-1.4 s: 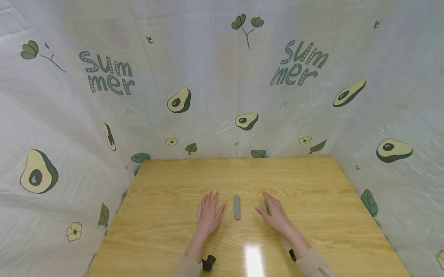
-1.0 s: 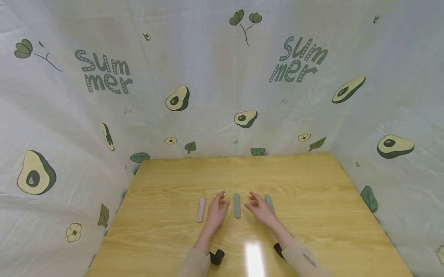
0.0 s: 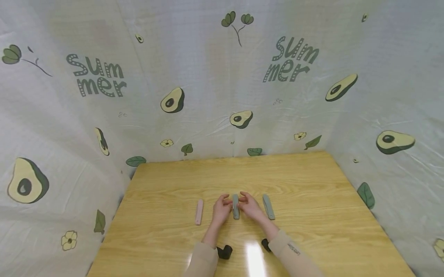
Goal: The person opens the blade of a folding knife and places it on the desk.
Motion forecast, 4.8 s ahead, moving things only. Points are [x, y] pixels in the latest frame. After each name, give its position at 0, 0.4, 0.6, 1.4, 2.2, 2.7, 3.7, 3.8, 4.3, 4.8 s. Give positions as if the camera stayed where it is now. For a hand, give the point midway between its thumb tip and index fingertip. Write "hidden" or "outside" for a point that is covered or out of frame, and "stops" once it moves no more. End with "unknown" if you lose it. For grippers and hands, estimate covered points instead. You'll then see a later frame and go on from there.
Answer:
right hand: [240, 201] [240, 200] [240, 201] [239, 196] [240, 198] [242, 197] [245, 197] [246, 196] [248, 195] [250, 194]

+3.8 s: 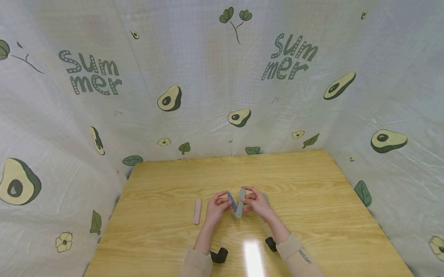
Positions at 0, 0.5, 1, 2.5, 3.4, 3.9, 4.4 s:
gray-green folding knife: [239, 209] [240, 208] [240, 206] [239, 201] [237, 199] stops
left hand: [230, 199] [228, 198] [225, 198] [221, 197] [219, 199] stops
right hand: [244, 195] [247, 194] [249, 193] [255, 194] stops

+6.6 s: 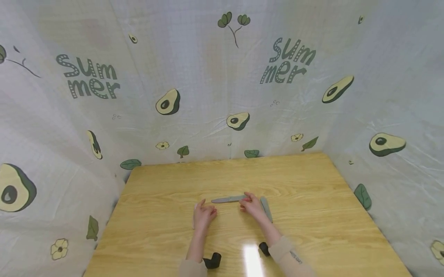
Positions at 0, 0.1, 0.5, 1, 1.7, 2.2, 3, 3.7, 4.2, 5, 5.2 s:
pink folding knife: [195, 216] [195, 216] [195, 216] [195, 216] [198, 217] [207, 213] [235, 214] stops
left hand: [208, 206] [203, 207] [184, 215] [185, 217] [191, 217] [204, 213] [231, 209] stops
right hand: [244, 199] [239, 201] [216, 210] [204, 214] [203, 214] [210, 207] [234, 205] [236, 206] stops

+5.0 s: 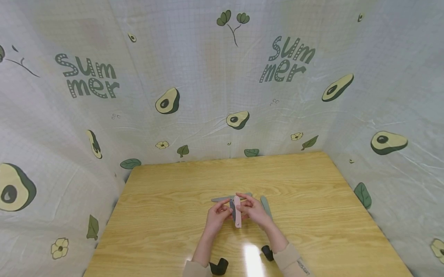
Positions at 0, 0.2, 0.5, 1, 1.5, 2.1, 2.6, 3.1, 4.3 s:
left hand: [233, 207] [233, 208] [232, 207] [230, 207] [227, 206] [224, 204] [222, 203] [222, 203] [220, 206]
right hand: [238, 203] [238, 203] [239, 202] [241, 202] [245, 201] [249, 201] [251, 200] [251, 199] [256, 200]

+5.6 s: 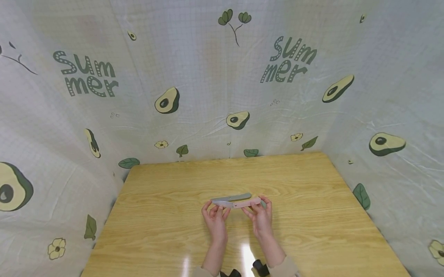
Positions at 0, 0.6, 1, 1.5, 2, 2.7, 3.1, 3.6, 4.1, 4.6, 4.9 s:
pink folding knife: [237, 205] [236, 203] [237, 202] [234, 205] [232, 212] [229, 214] stops
gray-green folding knife: [264, 205] [264, 205] [264, 205] [264, 205] [264, 205] [264, 205] [264, 205] [264, 205] [268, 210] [263, 210] [253, 212]
left hand: [217, 206] [216, 208] [216, 210] [213, 214] [212, 221] [214, 221] [244, 209] [262, 206] [264, 206] [262, 204] [251, 206]
right hand: [258, 202] [258, 202] [258, 202] [256, 205] [254, 215] [257, 213] [277, 203] [278, 203] [275, 204] [264, 203] [254, 205]

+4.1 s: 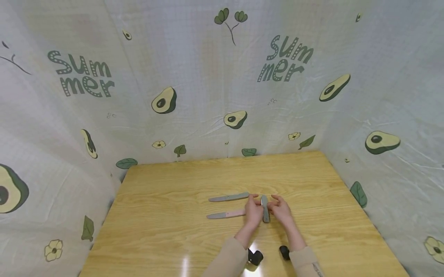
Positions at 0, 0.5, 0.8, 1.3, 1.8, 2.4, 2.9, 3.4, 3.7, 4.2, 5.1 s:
gray-green folding knife: [266, 209] [260, 209] [250, 212] [240, 217] stops
left hand: [262, 205] [260, 203] [249, 205] [238, 210] [237, 210] [236, 209] [235, 208] [234, 207] [233, 206] [231, 206] [227, 205]
right hand: [273, 203] [262, 202] [252, 204] [241, 209] [240, 207] [241, 206] [242, 204] [243, 204] [245, 203] [246, 202] [249, 200]

